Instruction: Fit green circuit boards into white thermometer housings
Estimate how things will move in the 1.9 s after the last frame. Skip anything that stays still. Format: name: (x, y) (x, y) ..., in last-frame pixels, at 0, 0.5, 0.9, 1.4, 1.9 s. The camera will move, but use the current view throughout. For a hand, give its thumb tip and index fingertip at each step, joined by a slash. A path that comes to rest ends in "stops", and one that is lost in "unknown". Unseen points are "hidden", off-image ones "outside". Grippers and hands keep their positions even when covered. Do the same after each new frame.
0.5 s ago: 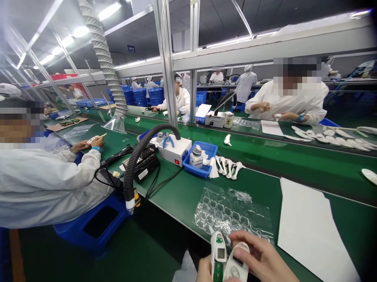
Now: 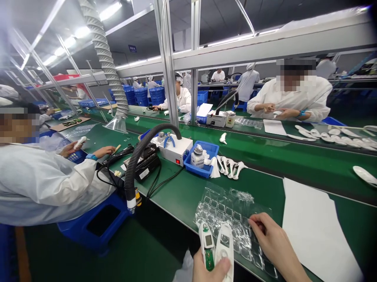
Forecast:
white thermometer housing with green circuit board: hidden (211, 247) (212, 249) (177, 245) (147, 241)
white thermometer front cover: (233, 258) (228, 252) (228, 252) (218, 248) (165, 230)
small clear display lens: hidden (230, 240) (229, 241) (219, 237) hidden
right hand: (249, 221)/(251, 225) (236, 238)/(238, 249) (232, 237)/(235, 248) (221, 237)/(226, 242) (161, 219)/(162, 234)

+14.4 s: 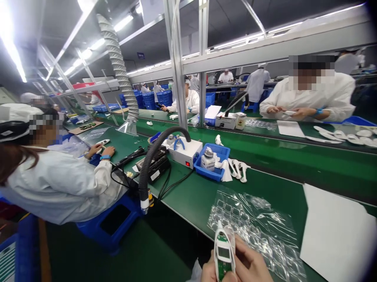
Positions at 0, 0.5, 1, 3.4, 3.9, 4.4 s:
white thermometer housing with green circuit board: hidden (130, 255) (133, 237) hidden hidden hidden
white thermometer front cover: (232, 244) (152, 234) (148, 234) hidden hidden hidden
right hand: (224, 246)/(224, 255) (148, 225)/(152, 237) (146, 223)/(147, 239) unknown

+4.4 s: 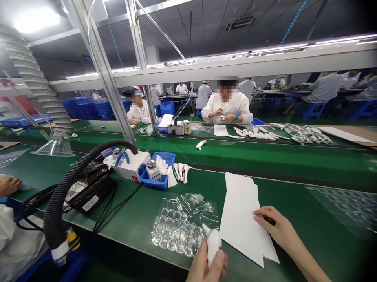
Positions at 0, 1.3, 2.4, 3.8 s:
white thermometer housing with green circuit board: hidden (213, 256) (213, 256) (227, 224)
white thermometer front cover: hidden (218, 255) (218, 257) (228, 220)
right hand: (255, 216)/(254, 215) (219, 234)/(220, 245) (218, 236)/(221, 248) (239, 204)/(231, 205)

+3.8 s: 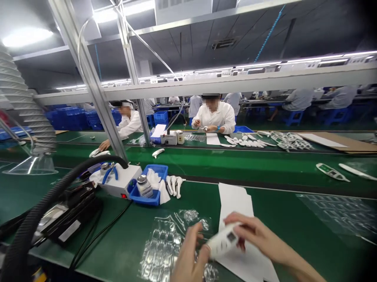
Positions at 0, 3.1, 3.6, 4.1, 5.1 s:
white thermometer housing with green circuit board: (332, 172) (191, 254) outside outside outside
white thermometer front cover: (357, 172) hidden outside outside outside
left hand: (206, 239)/(202, 221) (208, 262)/(205, 256) outside outside outside

